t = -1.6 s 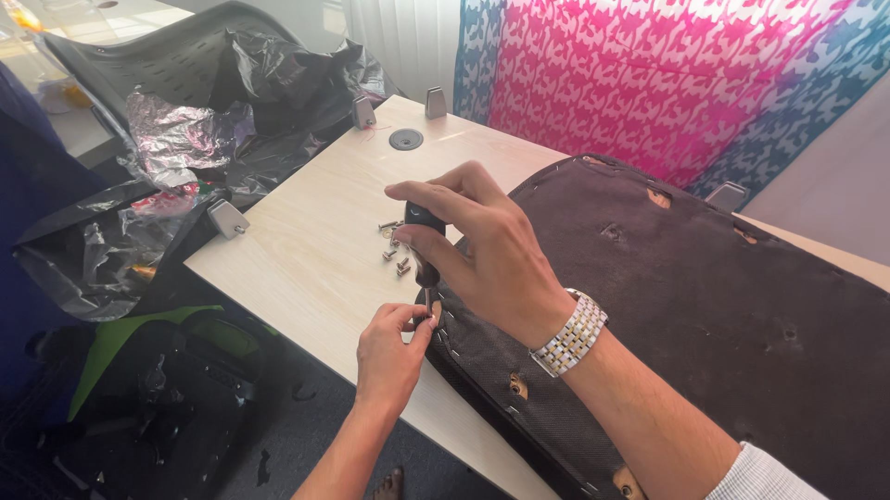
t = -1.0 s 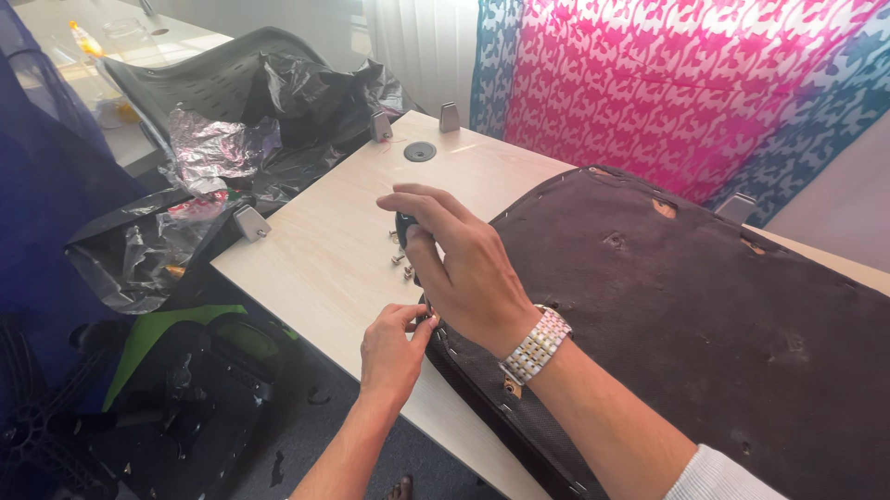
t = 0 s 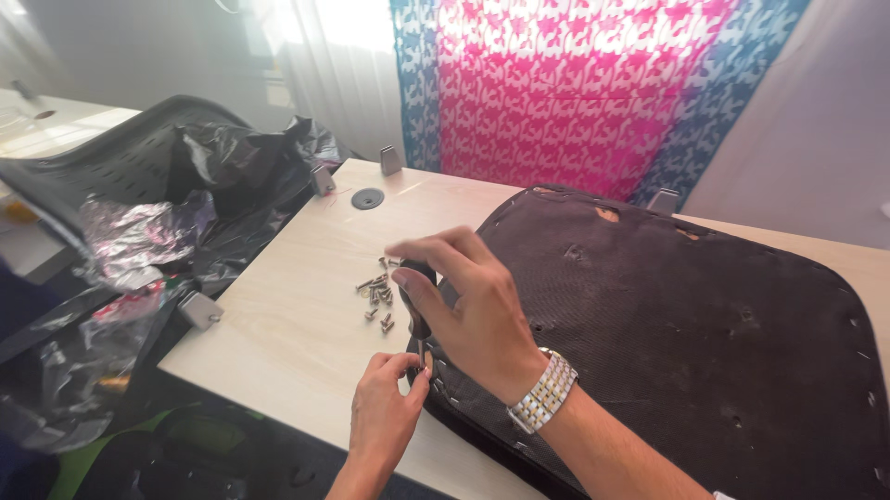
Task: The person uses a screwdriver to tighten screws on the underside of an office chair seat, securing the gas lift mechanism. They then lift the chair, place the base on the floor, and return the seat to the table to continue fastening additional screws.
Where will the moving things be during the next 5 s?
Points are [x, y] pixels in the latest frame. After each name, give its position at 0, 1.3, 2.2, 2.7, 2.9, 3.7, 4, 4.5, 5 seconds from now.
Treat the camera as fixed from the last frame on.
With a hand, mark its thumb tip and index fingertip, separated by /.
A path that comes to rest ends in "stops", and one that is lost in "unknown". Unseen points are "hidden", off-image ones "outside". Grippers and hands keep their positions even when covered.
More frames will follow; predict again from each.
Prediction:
black-handled screwdriver: [417, 306] [399, 297] [395, 301] [393, 303] [392, 301] [388, 293] [375, 294] [391, 291] [393, 294]
right hand: [400, 280]/[400, 258] [398, 262]/[392, 245] [400, 263]/[387, 250] [382, 266]/[385, 250] [375, 269]/[385, 250] [364, 270]/[374, 243] [350, 278]/[355, 251] [367, 275]/[381, 240] [379, 265]/[383, 243]

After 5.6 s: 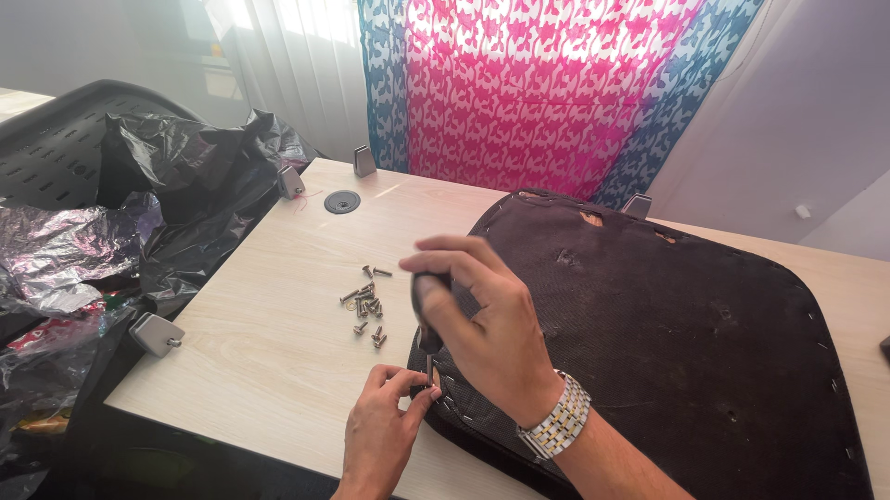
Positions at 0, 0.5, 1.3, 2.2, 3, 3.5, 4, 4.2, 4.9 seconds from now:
right hand: [423, 288]/[412, 267] [395, 304]/[410, 266] [416, 290]/[418, 269] [421, 282]/[412, 262] [420, 283]/[412, 266] [411, 292]/[416, 261] [424, 281]/[415, 256] [424, 284]/[415, 262] [441, 278]/[432, 251]

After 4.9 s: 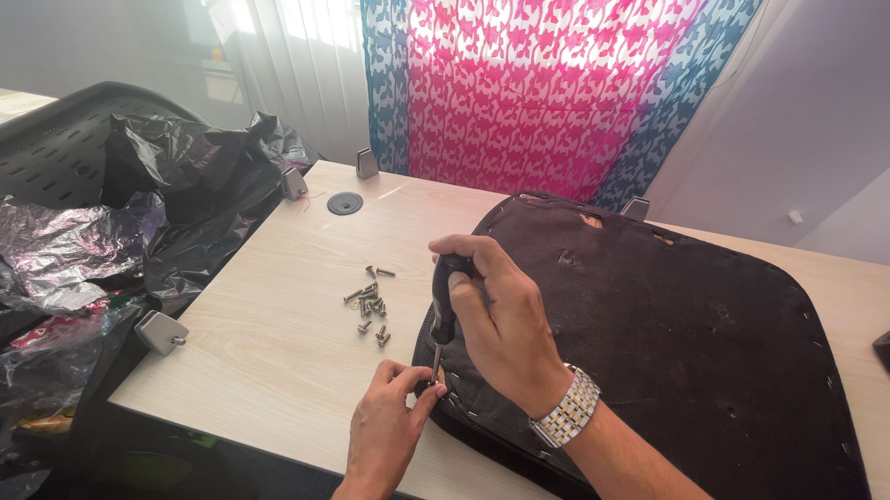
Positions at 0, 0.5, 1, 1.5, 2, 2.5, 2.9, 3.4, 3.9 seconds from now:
right hand: [448, 276]/[439, 249] [436, 279]/[437, 250] [430, 284]/[430, 248] [458, 272]/[448, 247] [437, 285]/[434, 254] [448, 272]/[450, 243] [425, 294]/[424, 266] [433, 281]/[434, 250] [436, 287]/[420, 262]

